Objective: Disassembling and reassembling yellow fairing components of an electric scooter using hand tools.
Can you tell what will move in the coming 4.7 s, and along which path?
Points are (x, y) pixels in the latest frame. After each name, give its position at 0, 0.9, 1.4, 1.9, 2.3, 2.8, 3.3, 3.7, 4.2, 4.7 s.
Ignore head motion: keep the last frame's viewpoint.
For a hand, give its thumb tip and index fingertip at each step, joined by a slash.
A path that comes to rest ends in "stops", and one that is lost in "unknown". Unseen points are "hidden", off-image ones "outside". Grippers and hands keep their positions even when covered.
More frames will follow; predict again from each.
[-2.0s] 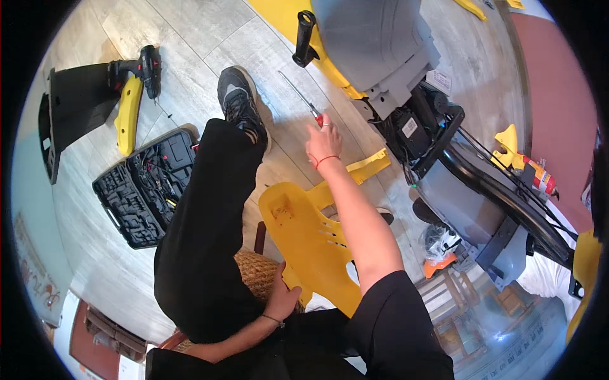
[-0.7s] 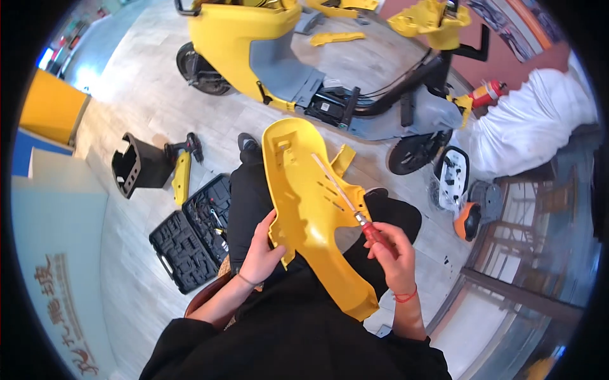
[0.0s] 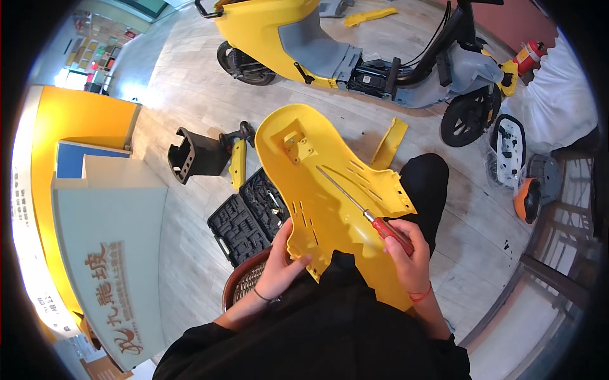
large yellow plastic fender: (335, 198) (360, 175) (338, 201) (352, 242) stops
red-handled screwdriver: (365, 212) (357, 203) (368, 212) (351, 250) (347, 233) (339, 234) stops
left hand: (309, 258)/(293, 219) (343, 84)/(337, 80) (291, 111)/(301, 120) (252, 211)/(267, 212) (260, 203)/(272, 205) stops
right hand: (388, 240)/(391, 227) (363, 236)/(370, 220) (385, 235)/(388, 225) (377, 270)/(378, 258) (380, 242)/(380, 238) (372, 241)/(368, 239) unknown

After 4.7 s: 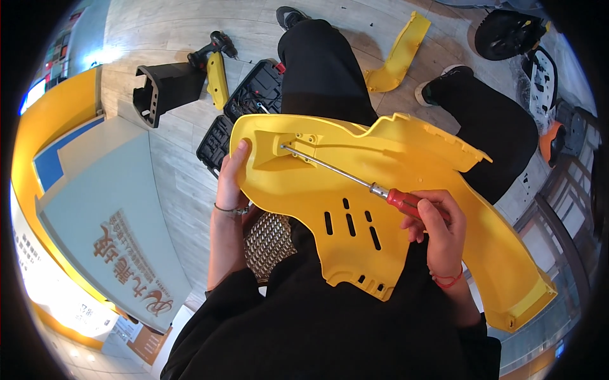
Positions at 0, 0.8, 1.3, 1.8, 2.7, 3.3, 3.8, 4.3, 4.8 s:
right hand: (423, 203)/(413, 200) (405, 219)/(409, 210) (420, 211)/(415, 205) (419, 208)/(412, 206) (421, 213)/(418, 203) (420, 217)/(422, 206) (421, 213)/(422, 203) (417, 215)/(418, 195) (405, 221)/(411, 202)

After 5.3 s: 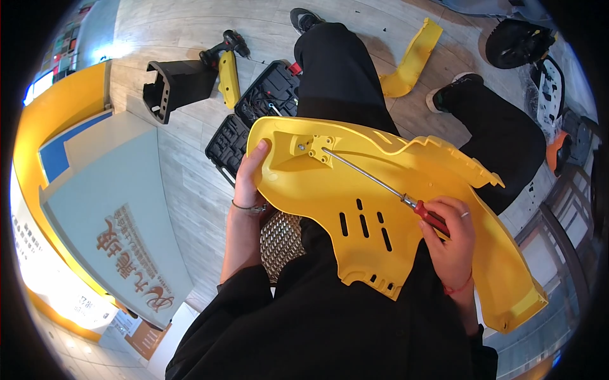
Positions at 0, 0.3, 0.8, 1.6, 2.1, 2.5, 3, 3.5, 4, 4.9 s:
large yellow plastic fender: (391, 194) (392, 192) (393, 192) (395, 192) (394, 192) (399, 191) (462, 239) (443, 239) (409, 198) (393, 192)
red-handled screwdriver: (398, 195) (389, 176) (432, 206) stops
red reflector with black back: hidden hidden hidden hidden hidden hidden (390, 174) (342, 132) (243, 115) (250, 112)
small silver screw: (302, 147) (302, 147) (302, 148) (332, 164) hidden hidden hidden hidden hidden hidden
left hand: (261, 141)/(280, 135) (262, 142)/(279, 136) (260, 142)/(277, 136) (263, 144)/(282, 137) (265, 141)/(293, 133) (299, 142)/(304, 126) (413, 227)/(414, 131) (342, 157)/(355, 93) (212, 110)/(254, 82) (229, 107)/(258, 91)
right hand: (426, 223)/(431, 208) (410, 200)/(412, 184) (301, 152)/(315, 153) (333, 168)/(339, 160) (352, 230)/(352, 222) (339, 250)/(358, 230) (390, 279)/(400, 284) (380, 270)/(399, 281) (360, 248)/(372, 248) unknown

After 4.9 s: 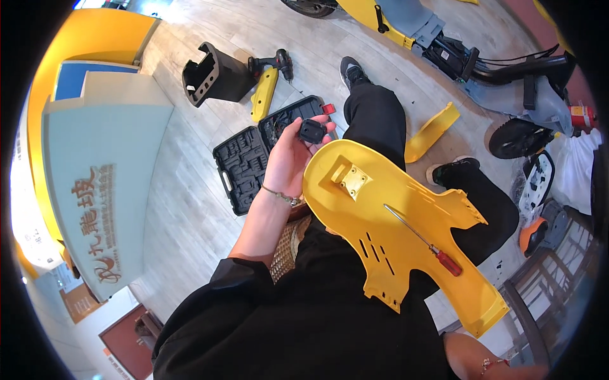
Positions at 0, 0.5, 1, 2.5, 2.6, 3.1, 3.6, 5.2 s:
large yellow plastic fender: (400, 228) (400, 228) (400, 228) (418, 246) (418, 246) (412, 241) (409, 241) (407, 229)
red reflector with black back: (312, 132) (312, 130) (315, 132) (359, 168) (359, 167) (348, 141) (354, 154) (401, 229)
left hand: (298, 120)/(324, 118) (298, 118)/(323, 116) (301, 119)/(325, 117) (374, 198)/(344, 124) (372, 194)/(349, 122) (309, 118)/(364, 118) (326, 128)/(370, 142) (389, 230)/(392, 221)

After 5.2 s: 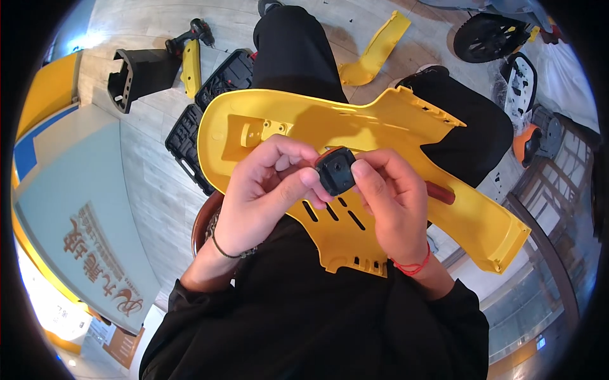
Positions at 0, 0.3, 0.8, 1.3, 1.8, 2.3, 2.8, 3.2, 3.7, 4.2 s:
red reflector with black back: (336, 171) (338, 176) (349, 192) (349, 198) (356, 201) (365, 203) (353, 182) (350, 186) (347, 191) (356, 180)
clear plastic film: hidden hidden hidden (346, 196) (350, 200) (348, 192) (347, 184) (344, 185) (340, 186) (336, 188)
left hand: (313, 178)/(317, 163) (319, 189)/(314, 180) (335, 210)/(330, 210) (333, 206)/(329, 209) (336, 207)/(331, 211) (330, 211)/(326, 221) (341, 201)/(331, 189) (344, 203)/(340, 188) (332, 194)/(325, 186) (319, 181)/(314, 176)
right hand: (358, 170)/(351, 169) (358, 176)/(348, 168) (359, 189)/(326, 181) (365, 190)/(322, 176) (374, 196)/(329, 175) (383, 205)/(339, 179) (360, 200)/(351, 150) (351, 211)/(344, 154) (352, 209)/(339, 169) (376, 185)/(346, 164)

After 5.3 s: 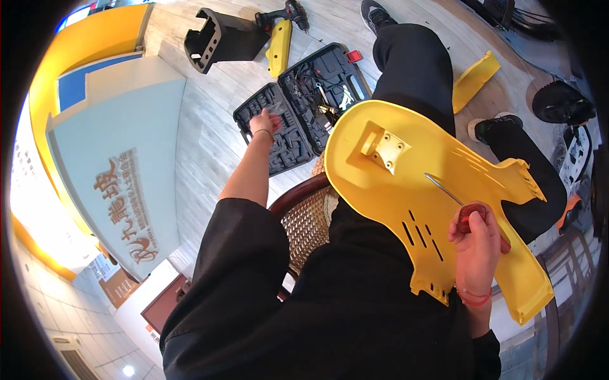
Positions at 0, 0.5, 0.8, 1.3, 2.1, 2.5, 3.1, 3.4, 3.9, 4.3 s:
red reflector with black back: (471, 218) (458, 207) (443, 199) (449, 199) (277, 101) hidden hidden hidden hidden hidden
small silver screw: hidden hidden hidden hidden hidden (397, 168) (394, 169) (387, 168) (383, 164) (379, 170)
left hand: (266, 108)/(275, 114) (266, 89)/(269, 88) (391, 191)/(405, 153) (439, 220)/(461, 180) (286, 112)/(283, 83) (319, 119)/(328, 110) (323, 142)/(331, 129) (326, 145)/(335, 132) (325, 148)/(337, 136) (325, 152)/(332, 141)
right hand: (475, 213)/(468, 206) (464, 203)/(450, 193) (458, 199)/(439, 185) (468, 215)/(447, 187) (439, 204)/(428, 192) (402, 178)/(400, 169) (391, 177)/(393, 169) (386, 175)/(387, 168) (386, 171)/(384, 168) (380, 176)/(379, 172)

